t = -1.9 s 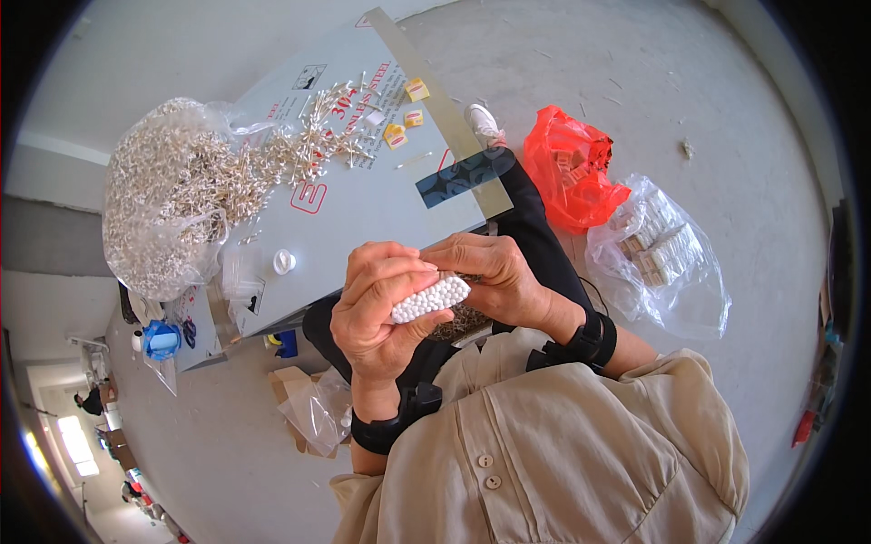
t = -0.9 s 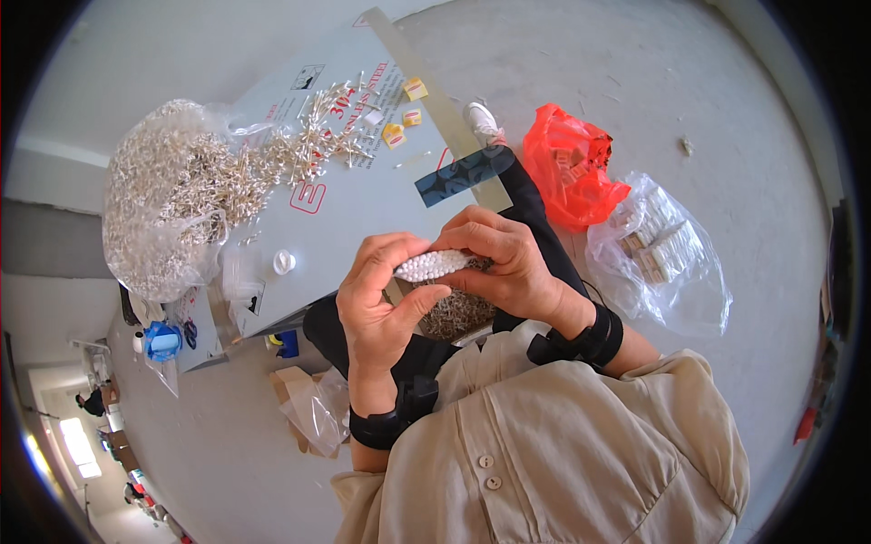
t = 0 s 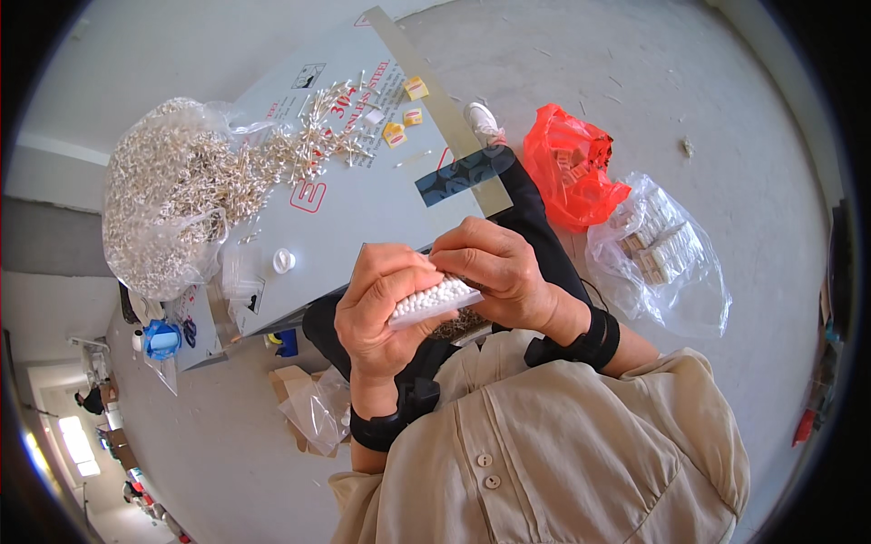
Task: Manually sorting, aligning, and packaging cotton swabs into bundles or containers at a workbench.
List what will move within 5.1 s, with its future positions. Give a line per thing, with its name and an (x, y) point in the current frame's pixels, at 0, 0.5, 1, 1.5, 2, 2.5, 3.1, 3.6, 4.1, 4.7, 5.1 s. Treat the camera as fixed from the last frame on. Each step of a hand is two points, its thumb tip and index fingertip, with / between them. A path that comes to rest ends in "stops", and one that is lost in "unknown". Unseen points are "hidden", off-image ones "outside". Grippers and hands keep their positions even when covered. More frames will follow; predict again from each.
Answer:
clear packet of cotton swabs with yellow label: (434, 298) (429, 270) (434, 225) (440, 224) (442, 226) (441, 220) (443, 224) stops
left hand: (465, 306)/(437, 279) (457, 281)/(429, 251) (436, 228)/(427, 213) (437, 226)/(438, 216) (440, 223)/(443, 218) (445, 226)/(440, 214) (449, 229)/(439, 214) stops
right hand: (440, 292)/(434, 261) (449, 272)/(436, 246) (449, 233)/(438, 212) (449, 221)/(440, 213) (448, 220)/(445, 219) (448, 220)/(443, 212) (455, 228)/(449, 214) stops

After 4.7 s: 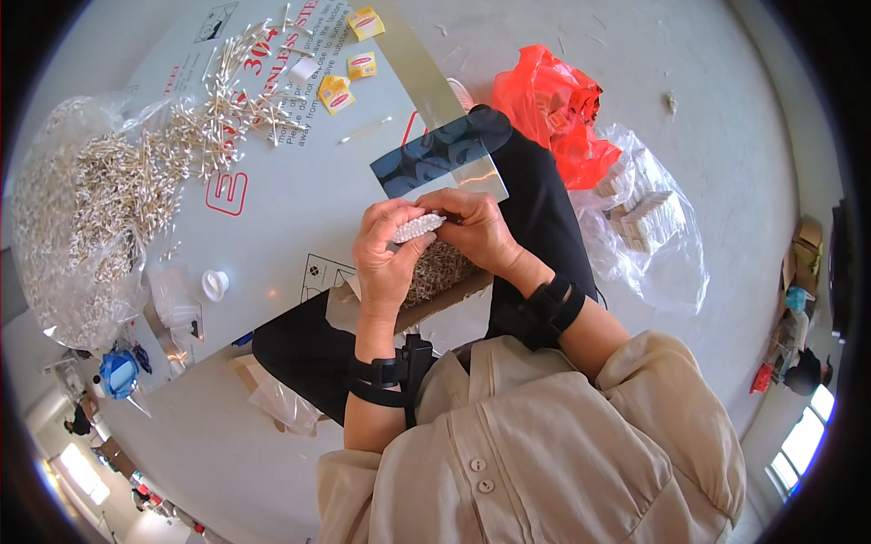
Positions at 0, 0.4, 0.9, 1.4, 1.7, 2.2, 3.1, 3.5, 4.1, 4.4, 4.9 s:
clear packet of cotton swabs with yellow label: (418, 228) (415, 226) (418, 243) (420, 252) (426, 236) (432, 262) (462, 284) (559, 163) hidden hidden hidden
left hand: (432, 235)/(421, 212) (430, 231)/(416, 211) (410, 229)/(405, 231) (390, 224)/(399, 237) (413, 237)/(415, 237) (413, 234)/(411, 231) (430, 248)/(431, 253) (434, 221)/(435, 220) (230, 283)/(233, 284) (222, 277)/(219, 279) (196, 286)/(194, 289)
right hand: (431, 227)/(420, 208) (433, 228)/(422, 213) (423, 231)/(425, 232) (424, 233)/(427, 238) (434, 226)/(433, 225) (447, 225)/(444, 223) (465, 248)/(470, 245) (588, 164)/(591, 164) (492, 180)/(496, 177) (436, 229)/(441, 225) (416, 246)/(420, 242)

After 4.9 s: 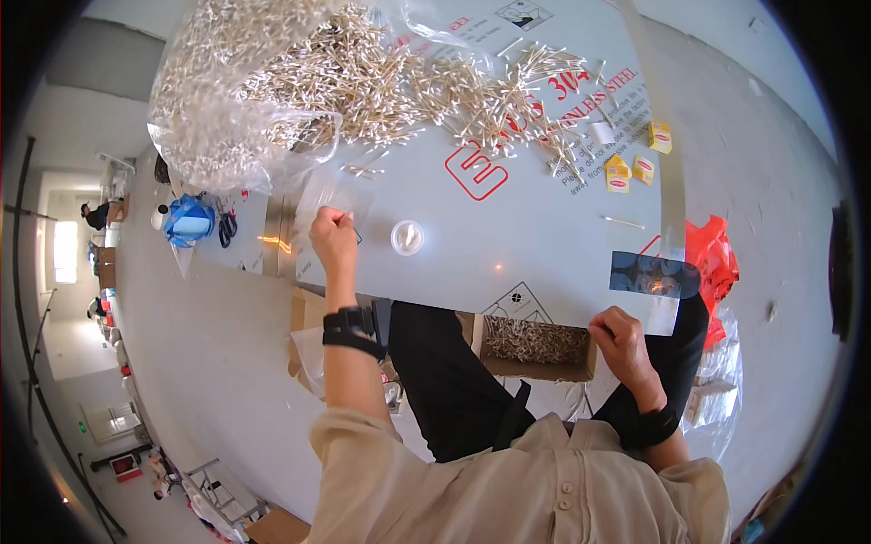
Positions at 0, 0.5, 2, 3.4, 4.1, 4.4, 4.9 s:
small empty clear plastic bag: (346, 207) (338, 210) (671, 320) (721, 276) (703, 263) (705, 270) (702, 275)
left hand: (350, 217)/(345, 218) (335, 215)/(333, 222) (631, 319)/(621, 326) (691, 258)/(693, 256) (679, 250)/(681, 245) (683, 256)/(686, 252) (677, 255)/(687, 253)
right hand: (594, 328)/(598, 328) (585, 336)/(589, 335) (644, 327)/(645, 326) (702, 298)/(696, 297) (677, 272)/(673, 275) (678, 275)/(675, 277) (674, 283)/(671, 283)

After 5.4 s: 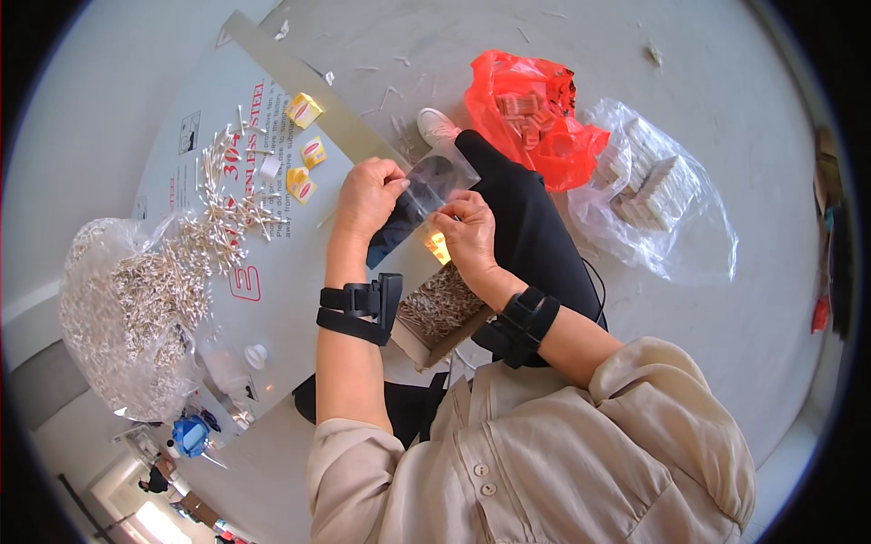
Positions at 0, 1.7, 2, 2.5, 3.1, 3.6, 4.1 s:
bunch of wooden cotton swabs: (259, 218) (275, 232) (270, 246) (330, 277) (350, 267) (345, 274) (343, 273)
single wooden cotton swab: (327, 218) (327, 218) (327, 218) (327, 218) (331, 252) hidden hidden
left hand: (408, 183)/(400, 180) (289, 241)/(285, 249) (321, 274)/(315, 278) (348, 288)/(335, 279) (393, 275)/(343, 254) (315, 256)/(306, 264) (324, 264)/(322, 256)
right hand: (431, 219)/(436, 218) (295, 218)/(296, 197) (289, 242)/(285, 220) (352, 246)/(334, 239) (346, 242)/(343, 238) (359, 270)/(336, 247) (364, 264)/(356, 259)

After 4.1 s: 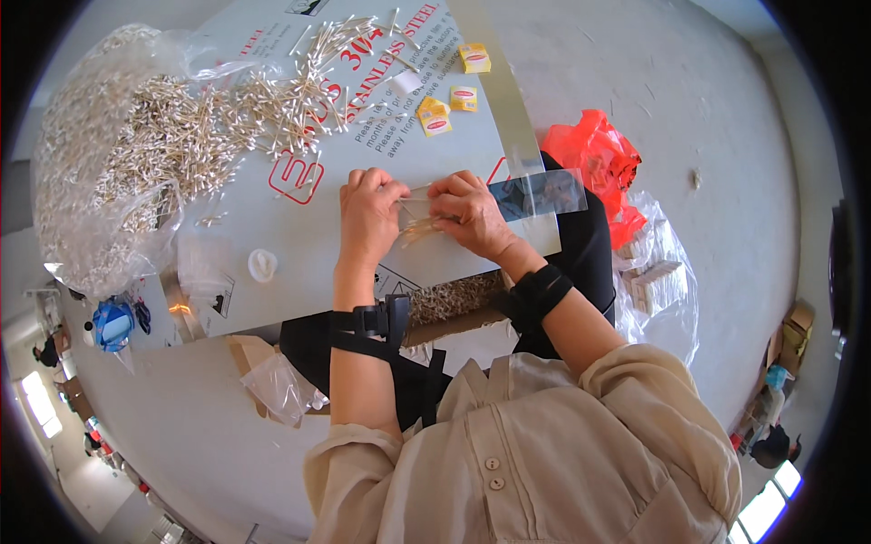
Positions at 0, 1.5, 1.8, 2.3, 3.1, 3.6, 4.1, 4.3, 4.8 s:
small handful of cotton swabs: hidden hidden hidden (388, 184) (371, 196) (390, 177) (404, 190) (417, 185) (407, 198)
left hand: (394, 204)/(401, 195) (352, 203)/(335, 184) (285, 196)/(275, 187) (366, 183)/(356, 184) (333, 178)/(324, 182) (369, 191)/(364, 183) (389, 194)/(386, 191) (394, 196)/(392, 192) (344, 171)/(329, 163)
right hand: (439, 223)/(436, 215) (465, 185)/(465, 169) (471, 191)/(472, 180) (467, 197)/(468, 186) (468, 199)/(467, 189) (460, 199)/(466, 187) (423, 183)/(424, 174) (447, 171)/(446, 166) (422, 184)/(424, 177)

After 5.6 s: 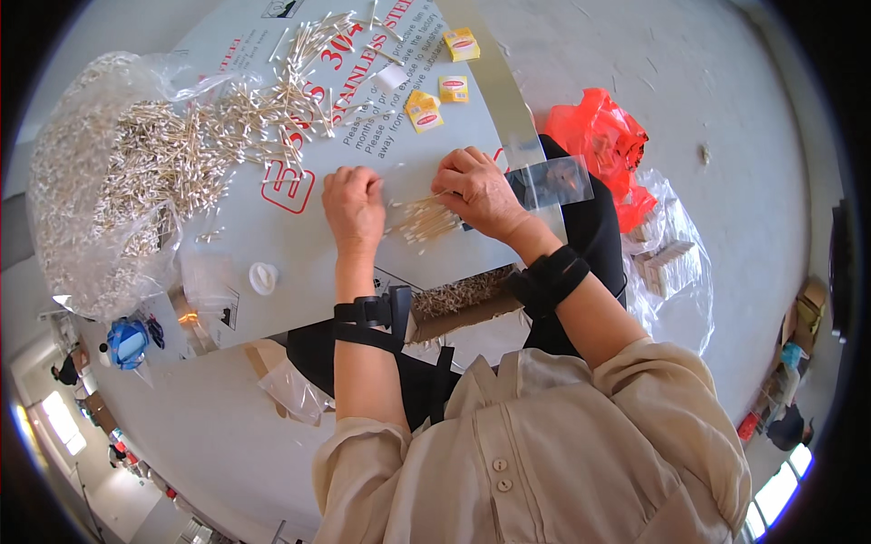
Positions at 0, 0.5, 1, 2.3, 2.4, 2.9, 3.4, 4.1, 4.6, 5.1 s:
bunch of wooden cotton swabs: (426, 219) (430, 216) (441, 205) (455, 203) (455, 203) (456, 202) (458, 198) (461, 208) (460, 205) (453, 203)
left hand: (374, 187)/(371, 181) (358, 200)/(357, 195) (444, 226)/(415, 182) (437, 235)/(416, 219) (448, 252)/(439, 243) (460, 245)/(440, 207) (487, 242)/(451, 193) (434, 206)/(422, 188) (440, 209)/(442, 207) (433, 218)/(437, 212)
right hand: (445, 197)/(442, 188) (443, 176)/(446, 175) (485, 173)/(478, 158) (497, 160)/(484, 145) (499, 156)/(489, 143) (502, 175)/(489, 165) (500, 178)/(485, 164) (502, 160)/(482, 147) (483, 217)/(483, 211) (481, 209)/(482, 205)

